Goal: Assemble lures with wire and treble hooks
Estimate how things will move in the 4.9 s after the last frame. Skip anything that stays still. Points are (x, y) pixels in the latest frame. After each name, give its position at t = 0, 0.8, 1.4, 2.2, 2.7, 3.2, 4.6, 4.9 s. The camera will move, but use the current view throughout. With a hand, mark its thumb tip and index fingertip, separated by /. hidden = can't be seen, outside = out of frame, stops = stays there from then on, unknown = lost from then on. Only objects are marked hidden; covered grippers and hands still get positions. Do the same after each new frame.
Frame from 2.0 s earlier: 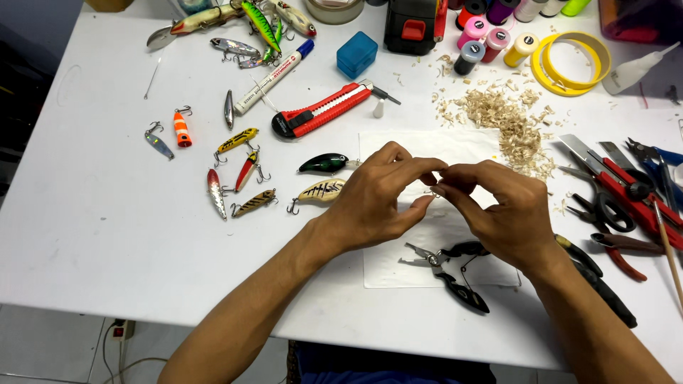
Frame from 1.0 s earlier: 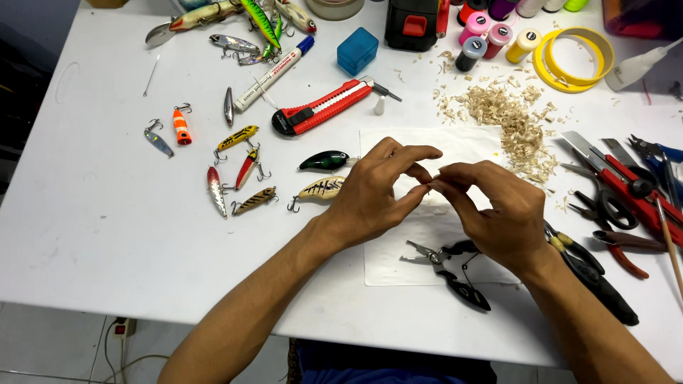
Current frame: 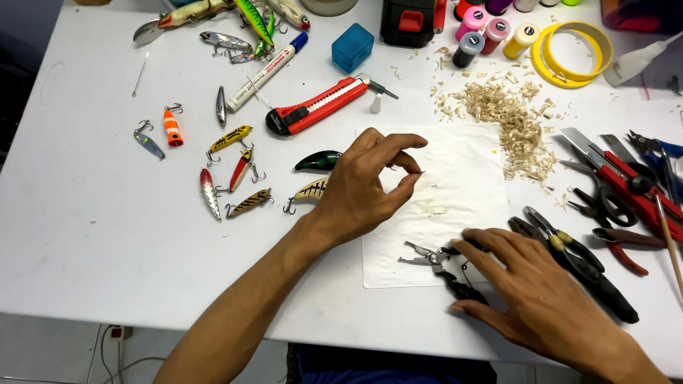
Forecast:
black split-ring pliers: (448, 266) (487, 205) (450, 206) (444, 209) stops
treble hook with split ring: (419, 174) (420, 157) (416, 159) (418, 164) hidden hidden (409, 156) (409, 156)
left hand: (412, 176)/(424, 143) (413, 160)/(416, 131) (408, 160)/(418, 135) (409, 163)/(424, 142) (407, 161)/(426, 144) (401, 163)/(428, 146) (410, 160)/(432, 148) (410, 160)/(432, 148)
right hand: (454, 306)/(452, 243) (532, 215)/(457, 211) (469, 200)/(432, 222) (459, 200)/(434, 228) stops

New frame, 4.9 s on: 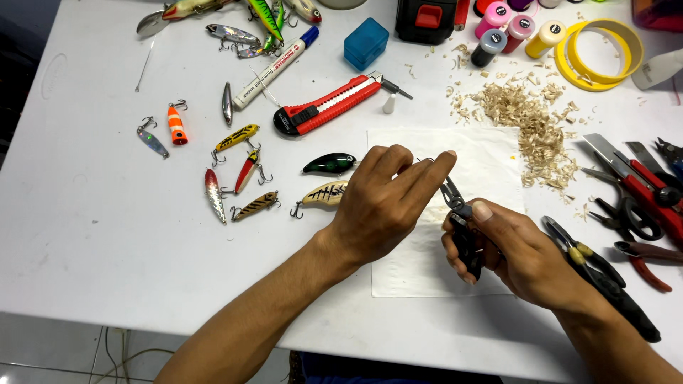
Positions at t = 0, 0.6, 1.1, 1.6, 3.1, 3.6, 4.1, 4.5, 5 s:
black split-ring pliers: (461, 219) (461, 219) (460, 218) (461, 220) (475, 219) (499, 207) (506, 206) (514, 209) (514, 207)
treble hook with split ring: (425, 162) hidden hidden hidden hidden (473, 158) (482, 158) (489, 161) (489, 162)
left hand: (425, 166)/(450, 154) (419, 168)/(448, 151) (417, 169)/(447, 147) (418, 172)/(451, 149) (440, 176)/(454, 165) (424, 149)/(419, 141) outside/(416, 14) outside outside
right hand: (476, 207)/(447, 234) (477, 204)/(447, 235) (475, 205)/(450, 237) (473, 213)/(454, 240) (491, 201)/(457, 243) (517, 189)/(479, 225) (528, 196)/(488, 226) (536, 201)/(493, 231) (537, 202)/(492, 233)

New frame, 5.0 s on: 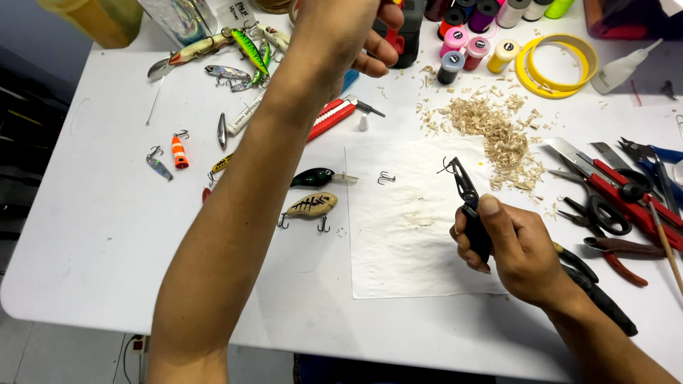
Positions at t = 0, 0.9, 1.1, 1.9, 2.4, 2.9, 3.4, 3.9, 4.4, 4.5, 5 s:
black split-ring pliers: (472, 206) (480, 203) (485, 197) (480, 203) (469, 210) (473, 214) (489, 212) (468, 230) (452, 244) (452, 247) (450, 251)
treble hook with split ring: (446, 166) (456, 159) (465, 153) (469, 151) (454, 161) (457, 162) (468, 163) (440, 189) (419, 211) (417, 214) (414, 218)
red lure with black spots: (396, 21) (388, 66) (379, 96) (409, 196) (403, 200) (403, 206) (415, 214) (400, 245) (387, 267) (386, 270) (385, 273)
bent wire: hidden (363, 108) (367, 144) (430, 241) (431, 245) (437, 249) (463, 270) (456, 286) (452, 298) stops
left hand: outside/(396, 5) (323, 88)/(339, 142) (328, 169)/(358, 202) (425, 281)/(452, 286) (432, 284)/(459, 295) (445, 295)/(449, 290) (393, 315)/(387, 312) (363, 201)/(387, 224) (380, 247)/(409, 252) (381, 250)/(408, 254) (383, 258)/(405, 263)
right hand: (488, 199)/(457, 231) (498, 194)/(465, 223) (506, 188)/(469, 219) (444, 222)/(454, 225) (429, 234)/(443, 231) (430, 243)/(448, 236) (449, 252)/(465, 238) (437, 276)/(454, 263) (427, 293)/(446, 283) stops

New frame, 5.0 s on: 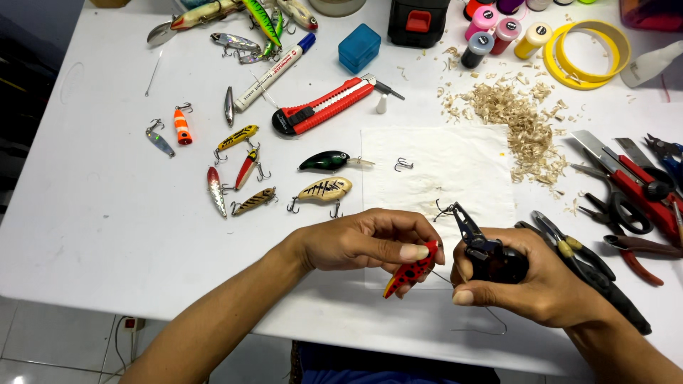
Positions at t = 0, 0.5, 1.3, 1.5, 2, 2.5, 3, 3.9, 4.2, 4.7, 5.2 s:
black split-ring pliers: (479, 247) (478, 247) (479, 247) (479, 245) (486, 234) (484, 241) (489, 242) (494, 237) stops
treble hook with split ring: (442, 211) (441, 211) (441, 210) (442, 208) (450, 197) (448, 206) (453, 208) (463, 198) (458, 208) stops
bent wire: (480, 302) (480, 302) (480, 300) (479, 298) (480, 290) stops
left hand: (416, 254)/(438, 260) (417, 257)/(436, 258) (417, 256)/(435, 257) (416, 255)/(432, 258) (410, 247)/(427, 249) (411, 253)/(423, 255) (411, 255)/(423, 260) (409, 246)/(426, 245) (407, 258)/(422, 261) (409, 248)/(424, 248) (409, 250)/(424, 252)
right hand: (452, 295)/(473, 286) (452, 297)/(473, 285) (452, 295)/(473, 284) (452, 292)/(473, 282) (455, 279)/(476, 275) (457, 285)/(475, 276) (460, 287)/(479, 276) stops

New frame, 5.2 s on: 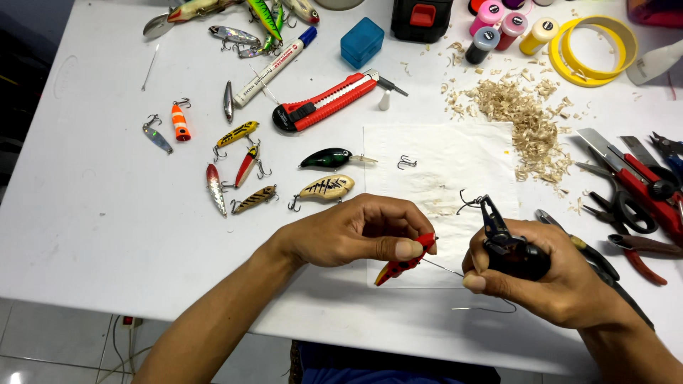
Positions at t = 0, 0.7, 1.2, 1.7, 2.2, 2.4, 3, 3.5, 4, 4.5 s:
treble hook with split ring: (467, 203) (456, 208) (466, 192) (462, 194) (453, 208) (479, 186) (470, 204) (466, 203) (464, 211) (468, 205)
left hand: (415, 250)/(429, 252) (408, 245)/(422, 249) (409, 241)/(424, 244) (408, 222)/(426, 235) (415, 246)/(423, 253) (412, 234)/(427, 239) (412, 242)/(424, 249) (412, 240)/(424, 247) (409, 244)/(422, 251) (404, 243)/(419, 248)

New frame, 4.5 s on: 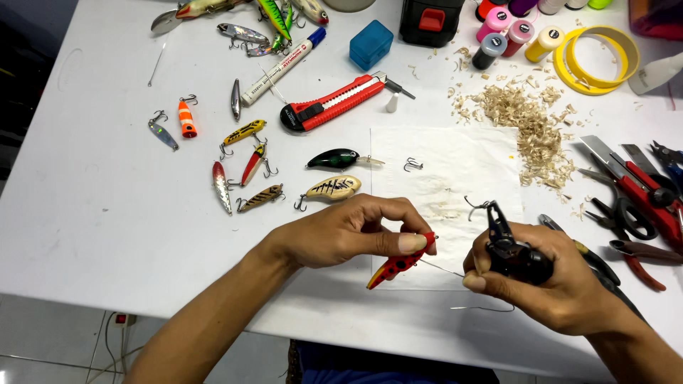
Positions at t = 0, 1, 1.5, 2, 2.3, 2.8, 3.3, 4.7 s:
black split-ring pliers: (506, 246) (511, 248) (525, 243) (513, 238) (526, 236) (531, 241) (518, 148) (515, 120)
treble hook with split ring: (476, 208) (479, 210) (503, 195) (480, 197) (500, 190) (503, 204) (485, 111) (486, 81)
red lure with black spots: (401, 260) (401, 262) (409, 252) (405, 242) (408, 252) (382, 222) (379, 217) (384, 216)
bent wire: (486, 289) (487, 288) (486, 282) (485, 273) (488, 276) (491, 274) (492, 180) (448, 175)
left hand: (416, 244)/(430, 250) (415, 247)/(431, 250) (416, 232)/(438, 236) (417, 227)/(426, 228) (415, 235)/(437, 238) (393, 207)/(411, 210) (384, 198)/(395, 199) (382, 196)/(397, 191)
right hand: (467, 283)/(485, 276) (470, 282)/(493, 278) (475, 277)/(498, 269) (469, 267)/(489, 265) (476, 273)/(498, 264) (481, 271)/(500, 263) (485, 175)/(499, 174) (490, 137)/(502, 158)

